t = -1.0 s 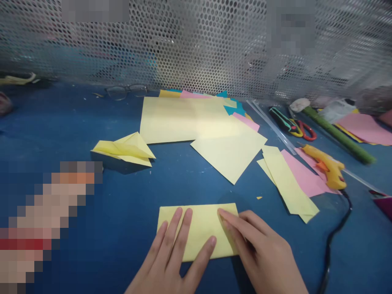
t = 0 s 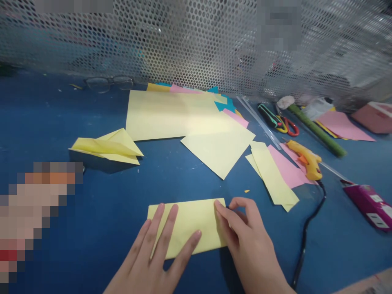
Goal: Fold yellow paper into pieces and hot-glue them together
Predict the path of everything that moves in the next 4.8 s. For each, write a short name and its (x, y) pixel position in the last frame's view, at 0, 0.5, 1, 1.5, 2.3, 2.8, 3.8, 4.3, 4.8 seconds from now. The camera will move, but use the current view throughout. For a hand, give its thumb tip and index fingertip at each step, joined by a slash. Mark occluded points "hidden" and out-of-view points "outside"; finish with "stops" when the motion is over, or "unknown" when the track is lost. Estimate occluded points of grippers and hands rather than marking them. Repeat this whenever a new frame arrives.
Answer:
left hand: (177, 261)/(198, 232) (175, 275)/(193, 229) (181, 286)/(198, 237) outside/(190, 248) outside/(181, 254) outside/(164, 261) outside/(199, 266) outside/(216, 249) outside/(139, 278)
right hand: (222, 217)/(213, 213) (222, 214)/(214, 214) (222, 216)/(212, 210) (224, 214)/(216, 208) (193, 235)/(198, 199) (197, 243)/(203, 196) (234, 238)/(221, 206) (216, 244)/(214, 200) (215, 245)/(216, 203)

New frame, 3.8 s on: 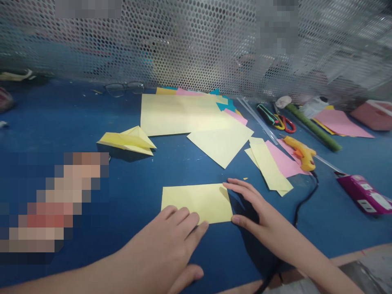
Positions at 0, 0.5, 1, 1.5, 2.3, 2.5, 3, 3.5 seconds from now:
yellow paper sheet with folds: (197, 203) (199, 204) (196, 206) (196, 206) (215, 198) (212, 200) (210, 188) (210, 186)
left hand: (205, 267)/(206, 232) (203, 271)/(219, 220) (142, 281)/(158, 240) (163, 216)/(173, 173) (185, 256)/(205, 238) (178, 223)/(197, 218) (183, 199)/(193, 195) (180, 217)/(188, 204)
right hand: (234, 210)/(222, 186) (219, 216)/(217, 183) (218, 217)/(218, 186) (217, 215)/(221, 178) (246, 223)/(225, 216) (230, 198)/(216, 201) (205, 203)/(217, 215) (209, 188)/(221, 203)

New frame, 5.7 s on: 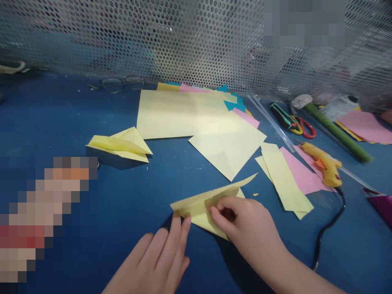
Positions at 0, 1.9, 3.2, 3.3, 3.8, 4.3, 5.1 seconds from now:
yellow paper sheet with folds: (208, 207) (214, 213) (205, 249) stops
left hand: (177, 244)/(186, 220) (180, 250)/(197, 227) (182, 228)/(192, 219) (187, 229)/(195, 214) (186, 228)/(201, 209) (186, 236)/(201, 212) (202, 259)/(203, 215)
right hand: (212, 206)/(226, 226) (228, 227)/(243, 235) (228, 206)/(212, 197) (227, 209)/(209, 207) (220, 224)/(201, 218) (213, 226)/(202, 218) (210, 212)/(196, 201)

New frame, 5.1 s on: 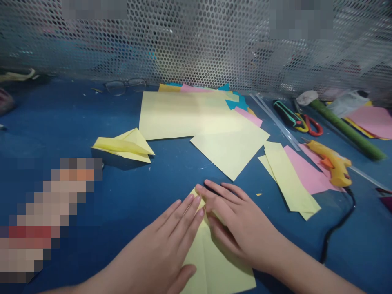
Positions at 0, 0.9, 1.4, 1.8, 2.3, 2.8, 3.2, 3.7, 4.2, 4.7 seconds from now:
yellow paper sheet with folds: (206, 248) (206, 249) (206, 250) (206, 253) (204, 256) (208, 255) stops
left hand: (203, 259)/(204, 214) (204, 257)/(206, 216) (202, 260)/(207, 216) (198, 252)/(201, 213) (175, 234)/(186, 230) (178, 244)/(190, 227) (176, 243)/(191, 225) (177, 244)/(196, 220) (172, 246)/(192, 221) (170, 246)/(193, 218)
right hand: (211, 212)/(198, 201) (212, 214)/(201, 206) (242, 258)/(225, 227) (226, 221)/(217, 197) (224, 215)/(208, 197) (218, 222)/(205, 220) (217, 225)/(203, 220) (218, 225)/(204, 219) (226, 223)/(208, 218) (227, 225)/(208, 219)

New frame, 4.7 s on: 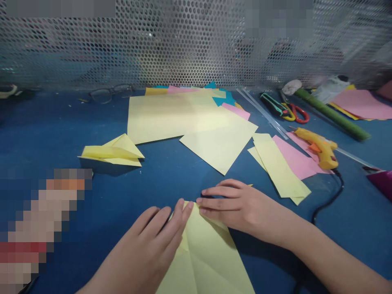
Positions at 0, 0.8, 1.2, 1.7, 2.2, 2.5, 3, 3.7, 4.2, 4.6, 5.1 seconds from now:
yellow paper sheet with folds: (201, 252) (202, 254) (202, 256) (202, 257) (201, 255) (201, 255) (202, 254) (201, 250) (201, 254) (204, 256) (217, 261)
left hand: (164, 245)/(186, 215) (168, 242)/(189, 215) (164, 245)/(188, 214) (165, 242)/(195, 212) (175, 242)/(190, 223) (173, 244)/(190, 219) (187, 244)/(195, 209) (185, 240)/(186, 212) (181, 249)/(187, 217) (191, 256)/(190, 214) (198, 274)/(194, 236)
right hand: (216, 218)/(199, 214) (222, 220)/(202, 219) (209, 217)/(195, 204) (210, 215)/(212, 218) (208, 212)/(209, 218) (203, 218)/(193, 207) (206, 211)/(200, 208) (208, 214)/(220, 222) (213, 227)/(193, 232) (205, 235)/(189, 219) (217, 217)/(207, 239)

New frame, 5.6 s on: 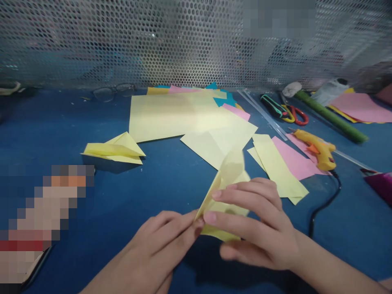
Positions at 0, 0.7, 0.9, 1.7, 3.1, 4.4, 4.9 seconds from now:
yellow paper sheet with folds: (224, 196) (185, 185) (183, 187) stops
left hand: (164, 247)/(209, 226) (168, 240)/(191, 220) (164, 241)/(194, 226) (193, 262)/(197, 240) (186, 264)/(205, 239) (188, 261)/(204, 237) (189, 255)/(200, 240)
right hand: (217, 249)/(206, 217) (215, 211)/(206, 220) (215, 215)/(209, 223) (212, 224)/(220, 222) (213, 202)/(226, 208) (215, 200)/(224, 208) (219, 195)/(223, 201)

